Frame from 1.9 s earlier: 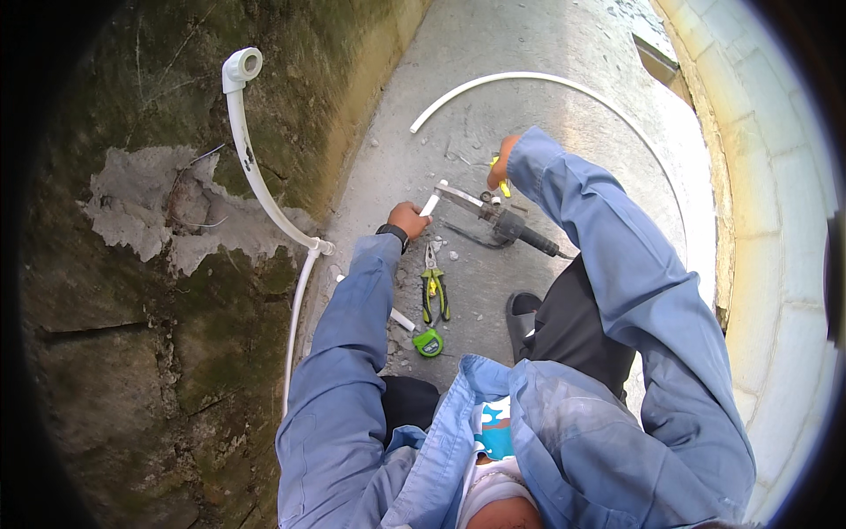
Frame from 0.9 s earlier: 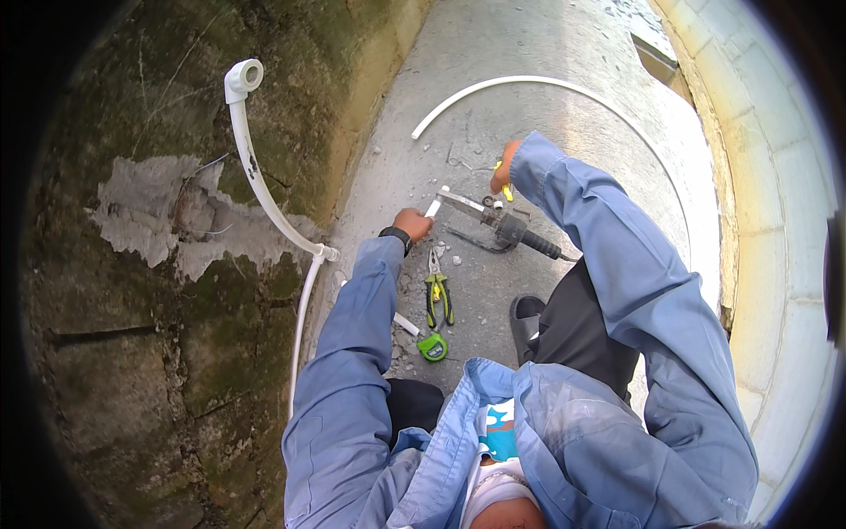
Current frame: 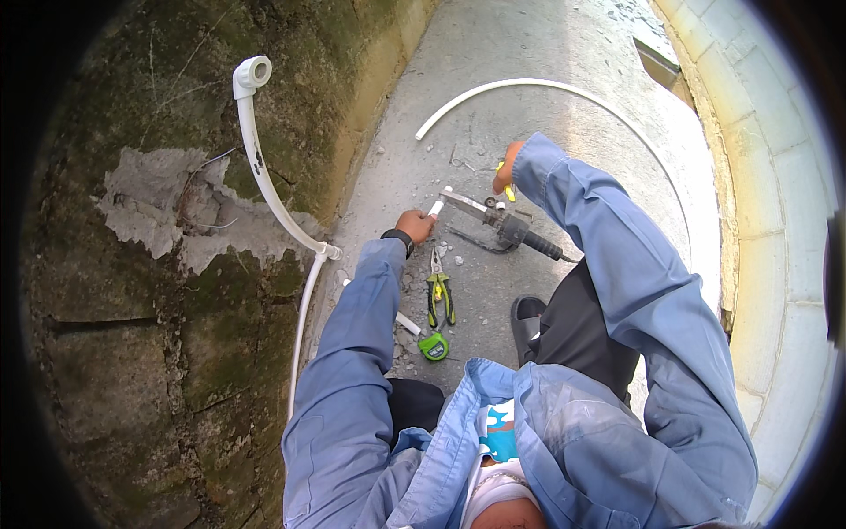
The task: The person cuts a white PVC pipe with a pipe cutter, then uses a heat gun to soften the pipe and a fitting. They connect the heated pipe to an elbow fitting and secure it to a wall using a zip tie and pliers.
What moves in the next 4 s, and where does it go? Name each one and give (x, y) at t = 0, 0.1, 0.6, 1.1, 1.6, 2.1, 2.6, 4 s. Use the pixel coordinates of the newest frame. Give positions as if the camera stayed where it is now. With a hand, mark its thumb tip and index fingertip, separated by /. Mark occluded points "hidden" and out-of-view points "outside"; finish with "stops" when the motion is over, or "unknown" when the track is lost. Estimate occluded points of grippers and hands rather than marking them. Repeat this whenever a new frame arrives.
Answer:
short white pipe piece: (435, 210) (438, 209) (434, 211) (436, 209) (420, 215) (364, 183) (357, 181) (350, 180)
yellow pipe cutter: (506, 184) (510, 183) (507, 184) (502, 180) (482, 167) (409, 189) (403, 192) (404, 178)
left hand: (434, 219)/(429, 225) (437, 217)/(433, 227) (437, 223)/(426, 219) (440, 219)/(427, 219) (424, 227)/(413, 225) (370, 193)/(373, 177) (363, 191)/(367, 176) (358, 185)/(349, 176)
right hand: (499, 195)/(516, 178) (502, 193)/(520, 177) (499, 193)/(518, 178) (494, 192)/(516, 176) (475, 180)/(481, 153) (407, 206)/(398, 159) (402, 211)/(390, 162) (420, 206)/(390, 152)

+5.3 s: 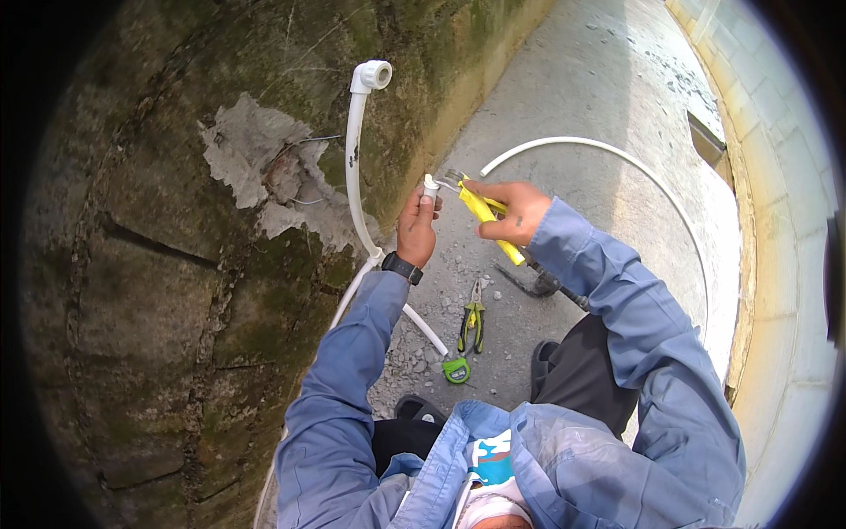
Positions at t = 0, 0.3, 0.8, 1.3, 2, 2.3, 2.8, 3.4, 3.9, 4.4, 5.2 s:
yellow pipe cutter: (482, 213) (483, 212) (478, 207) (494, 200) (491, 201) (492, 202) (484, 209) (485, 210) (492, 210) stops
left hand: (426, 198)/(435, 188) (425, 197)/(434, 187) (434, 196)/(424, 186) (430, 189)/(435, 179) (428, 193)/(435, 179) (429, 191)/(434, 177) (435, 190)/(432, 179) (436, 187)/(432, 174) (443, 185)/(438, 172) (446, 190)/(439, 176) (450, 198)/(442, 186)
right hand: (485, 230)/(471, 187) (484, 234)/(473, 188) (480, 230)/(473, 181) (491, 206)/(486, 182) (500, 196)/(478, 192) (497, 201)/(476, 190) (487, 223)/(473, 186) (487, 234)/(478, 182) (494, 233)/(485, 184) stops

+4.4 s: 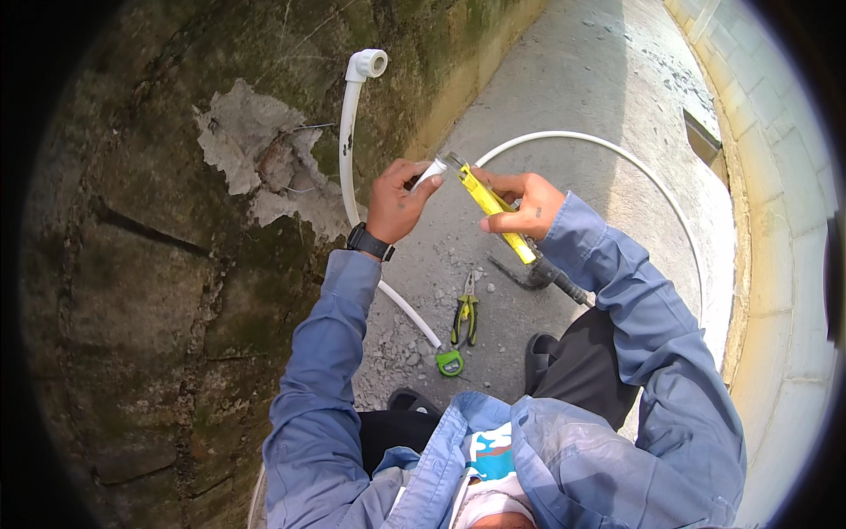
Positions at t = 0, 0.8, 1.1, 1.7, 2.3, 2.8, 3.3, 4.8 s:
short white pipe piece: (428, 175) (436, 178) (434, 176) (429, 172) (430, 174) (418, 157) (445, 185) (479, 239)
yellow pipe cutter: (488, 204) (490, 204) (485, 199) (478, 194) (482, 187) (477, 276) (456, 336) (456, 336)
left hand: (440, 180)/(434, 167) (445, 189)/(437, 176) (443, 185)/(434, 174) (438, 184)/(429, 172) (433, 186)/(430, 167) (426, 161)/(418, 152) (449, 190)/(438, 182) (479, 243)/(472, 241)
right hand: (490, 226)/(480, 176) (489, 224)/(477, 178) (487, 221)/(477, 170) (482, 216)/(476, 162) (481, 209)/(482, 154) (473, 290)/(479, 256) (443, 312)/(445, 285) (559, 297)/(562, 285)

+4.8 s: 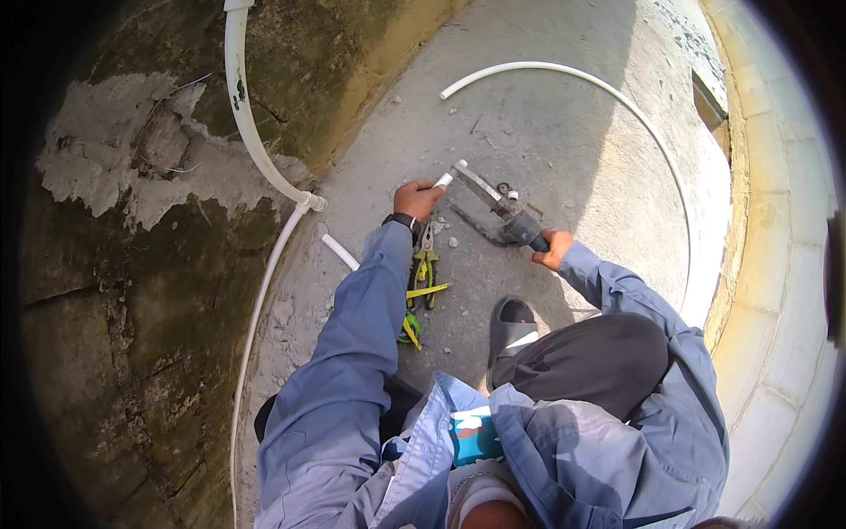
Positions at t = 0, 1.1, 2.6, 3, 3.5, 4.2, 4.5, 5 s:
left hand: (442, 188)/(435, 184) (443, 184)/(442, 189) (450, 184)/(442, 178) (449, 184)/(443, 178) (450, 185)/(445, 178) (432, 173)/(429, 181) (438, 183)/(442, 190) (442, 185)/(441, 191)

